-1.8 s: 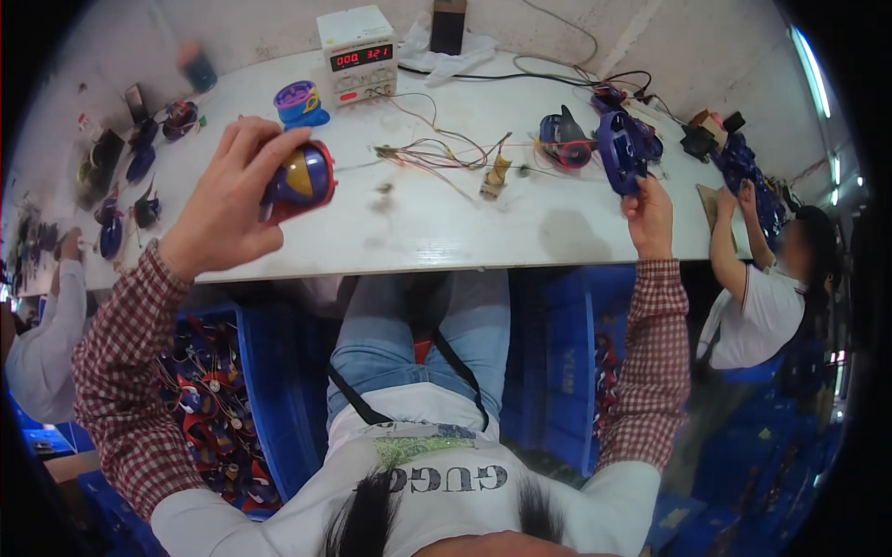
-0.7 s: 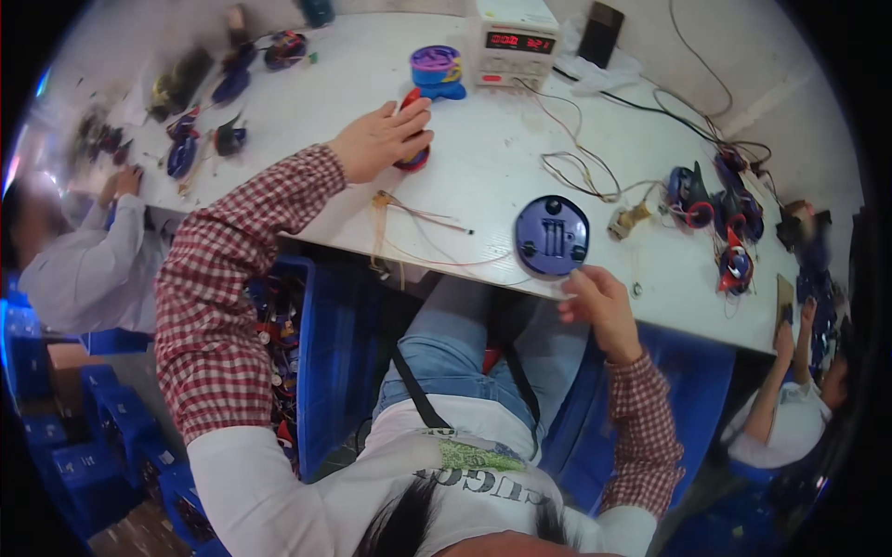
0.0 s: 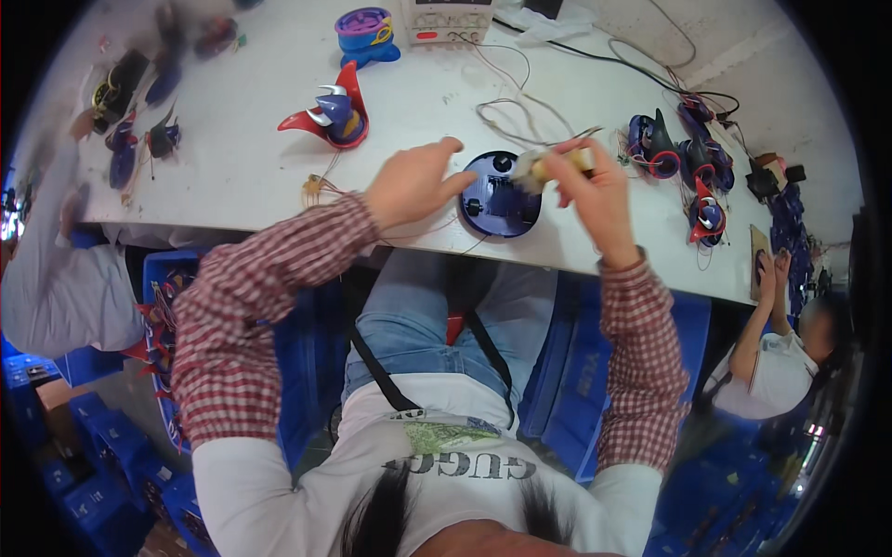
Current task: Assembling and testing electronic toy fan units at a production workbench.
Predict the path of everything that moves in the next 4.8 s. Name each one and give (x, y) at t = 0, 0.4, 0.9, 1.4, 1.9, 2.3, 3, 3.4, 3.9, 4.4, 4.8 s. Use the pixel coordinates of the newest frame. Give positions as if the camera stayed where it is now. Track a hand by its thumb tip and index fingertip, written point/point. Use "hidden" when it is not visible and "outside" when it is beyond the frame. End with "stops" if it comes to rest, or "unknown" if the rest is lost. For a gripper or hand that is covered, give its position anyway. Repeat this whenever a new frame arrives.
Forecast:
wired test probe with wooden handle: (546, 168) (515, 188) (522, 191) stops
wire harness with circuit boards and speaker: (321, 194) (321, 194) (321, 194) (305, 202) (327, 238) (340, 254) (322, 207) (326, 204) (327, 207) (342, 201) (345, 198)
left hand: (464, 175)/(455, 147) (474, 174)/(470, 161) (463, 158)/(462, 149) (329, 272)/(304, 246) (360, 277)/(360, 260) (342, 269)/(361, 260) (338, 264)/(351, 271) (340, 265)/(349, 277) (323, 239)/(322, 229) (325, 182)/(327, 173) (323, 183)/(328, 173)
right hand: (550, 160)/(554, 154) (509, 194)/(520, 182) (511, 195)/(521, 179) (389, 209)/(383, 197) (324, 174)/(337, 161) (337, 169)/(341, 162) (364, 278)/(368, 255) (369, 266)/(365, 262) (370, 272)/(364, 270) (372, 260)/(364, 262) (369, 255)/(362, 259)

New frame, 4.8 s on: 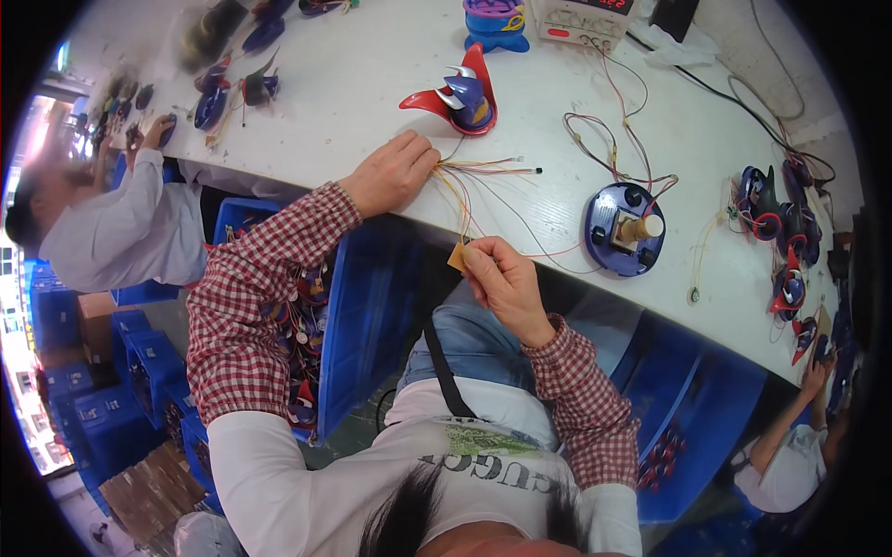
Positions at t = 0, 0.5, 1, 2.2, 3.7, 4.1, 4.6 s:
left hand: (431, 166)/(438, 157) (409, 186)/(410, 167) (446, 258)/(452, 261) (452, 268)/(453, 269) (451, 271)/(453, 271) (422, 174)/(428, 146) (437, 164)/(444, 149)
right hand: (470, 254)/(461, 256) (469, 251)/(462, 254) (482, 268)/(473, 245) (482, 290)/(488, 267) (478, 286)/(474, 273) (486, 281)/(480, 268) (483, 278)/(475, 266)

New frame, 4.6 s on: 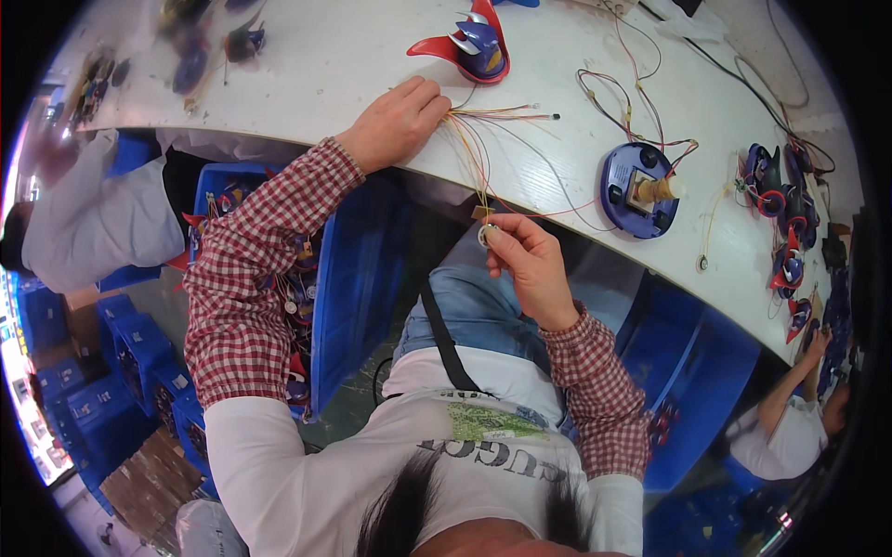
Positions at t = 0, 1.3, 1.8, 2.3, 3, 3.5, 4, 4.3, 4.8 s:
wired test probe with wooden handle: (655, 189) (655, 189) (655, 189) (655, 189) (655, 189) (657, 199) (706, 186) stops
wire harness with circuit boards and speaker: (472, 143) (465, 152) (465, 145) (462, 147) (474, 143) (474, 143) (474, 143) (474, 143) (474, 178)
left hand: (439, 115)/(447, 99) (434, 124)/(446, 95) (437, 114)/(446, 100) (402, 176)/(404, 144) (467, 144)/(452, 104) (624, 232)/(638, 148) (507, 158)/(489, 130) (465, 98)/(432, 62) (495, 58)/(487, 39)
right hand: (492, 236)/(481, 223) (499, 230)/(488, 217) (489, 246)/(485, 219) (485, 239)/(490, 209) (611, 232)/(628, 199) (637, 197)/(649, 186) (718, 175)/(720, 173) (600, 175)/(612, 137) (485, 120)/(481, 101)

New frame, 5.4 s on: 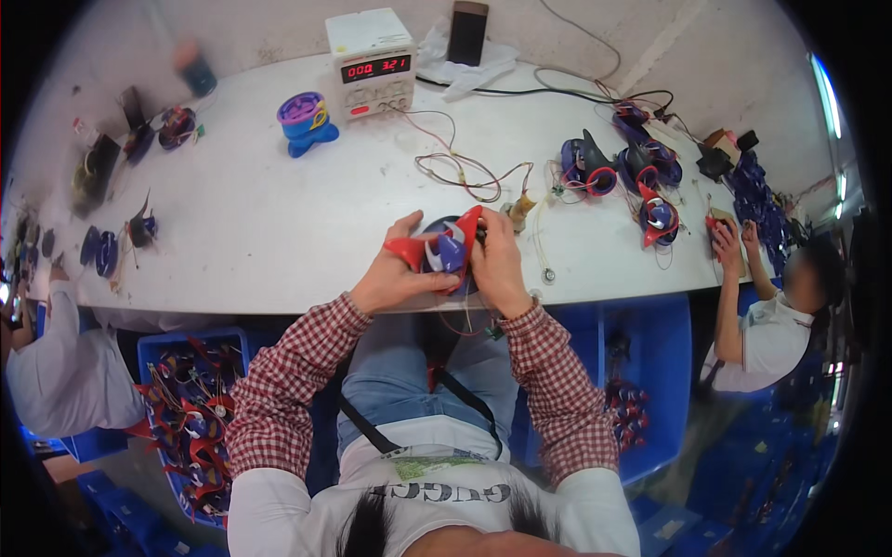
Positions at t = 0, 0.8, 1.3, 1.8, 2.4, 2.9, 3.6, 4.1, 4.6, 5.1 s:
purple toy figure with red cape: (445, 251) (555, 40) (501, 61) stops
round dark blue toy base: (449, 240) (548, 53) (533, 69) stops
wired test probe with wooden handle: (520, 212) (520, 212) (520, 212) (520, 212) (520, 212) (520, 212) (520, 212) (520, 212) (515, 198) (444, 222)
wire harness with circuit boards and speaker: (468, 317) (539, 77) (527, 76) (527, 76) (527, 76) hidden hidden hidden hidden hidden
purple toy figure with red cape: (595, 166) (595, 166) (592, 171) (577, 160) (557, 99) outside (290, 207) (301, 199) (293, 212) (293, 212)
round dark blue toy base: (574, 162) (574, 162) (580, 175) (563, 148) (573, 108) (670, 117) (456, 247) (441, 235) stops
wire harness with circuit boards and speaker: (551, 209) (551, 209) (551, 209) (542, 193) (524, 152) (596, 49) (293, 286) (290, 274) stops
left hand: (438, 276)/(430, 218) (538, 83)/(518, 62) (593, 189)/(569, 154) (577, 177)/(557, 140) (570, 124)/(553, 90) outside (281, 195)/(292, 173) (291, 180)/(304, 167) (364, 244)/(358, 221) (415, 217)/(407, 210)
right hand: (473, 239)/(475, 221) (562, 28)/(555, 37) (579, 101)/(581, 107) (577, 144)/(571, 142) (598, 106)/(595, 109) (690, 98)/(676, 81) (430, 234)/(414, 235) (505, 193)/(508, 164) (509, 197)/(512, 190) (442, 225)/(454, 210)

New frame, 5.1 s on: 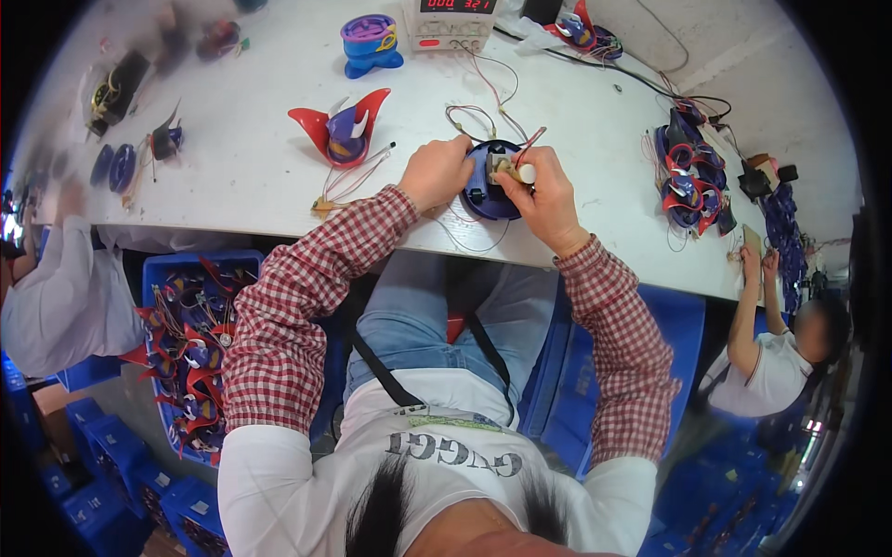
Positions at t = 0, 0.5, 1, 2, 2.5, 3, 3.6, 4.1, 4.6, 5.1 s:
wire harness with circuit boards and speaker: (339, 195) (339, 195) (339, 195) (352, 203) (357, 197) (341, 210) (342, 211) (324, 225) (324, 221) (329, 219)
left hand: (470, 161)/(461, 153) (467, 158)/(464, 150) (384, 300)/(385, 290) (337, 211)/(347, 194) (338, 200)/(347, 189) (346, 283)/(318, 252) (367, 283)/(374, 272) (376, 271)/(385, 268) (381, 265)/(387, 272) (387, 269)/(392, 274)
right hand: (503, 173)/(519, 160) (493, 182)/(509, 162) (437, 221)/(427, 205) (418, 187)/(409, 190) (426, 200)/(418, 203) (422, 198)/(415, 202) (424, 198)/(418, 203) (401, 240)/(394, 235) (407, 272)/(402, 257) (406, 275)/(402, 265)

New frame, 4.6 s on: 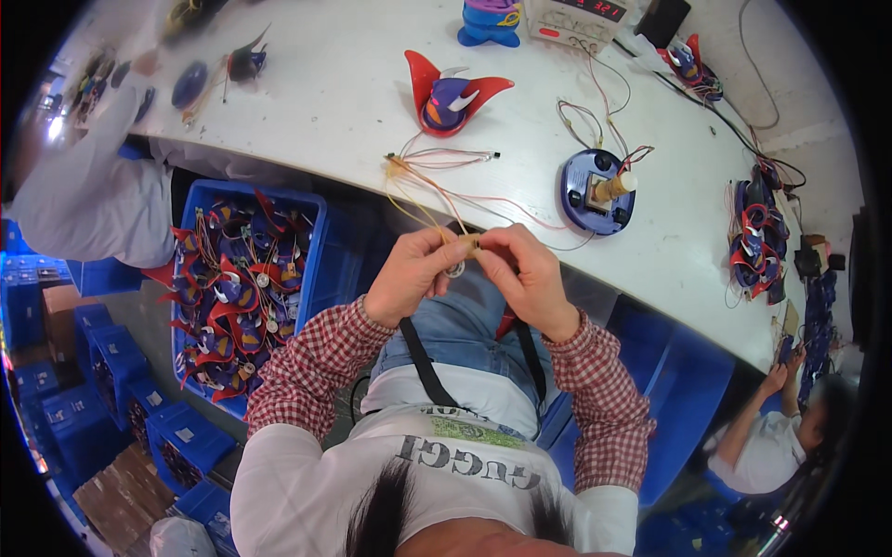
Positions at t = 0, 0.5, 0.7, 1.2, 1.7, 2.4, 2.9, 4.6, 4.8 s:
wired test probe with wooden handle: (610, 188) (610, 188) (610, 188) (610, 188) (610, 188) (620, 189) (631, 209) (679, 203) (679, 203)
purple toy figure with red cape: (447, 102) (447, 102) (447, 102) (447, 102) (447, 102) (447, 102) (447, 102) (596, 181) (624, 199)
round dark blue toy base: (598, 192) (598, 192) (598, 192) (598, 192) (598, 192) (598, 192) (595, 189) (598, 207) (618, 207)
wire harness with circuit boards and speaker: (417, 181) (419, 181) (420, 177) (422, 181) (426, 179) (438, 172) (438, 172) (559, 235) (579, 246)
left hand: (461, 242)/(463, 252) (463, 248)/(467, 255) (466, 248)/(468, 255) (463, 245)/(467, 252) (463, 240)/(469, 246) (575, 242)/(574, 165) (581, 226)/(583, 144) (585, 212)/(590, 155) (599, 231)/(597, 187)
right hand: (486, 257)/(485, 240) (482, 260)/(482, 249) (487, 260)/(486, 248) (489, 255)/(486, 246) (488, 255)/(483, 239) (599, 183)/(614, 167) (617, 200)/(630, 198) (629, 188)/(633, 181) (630, 202)/(640, 191)

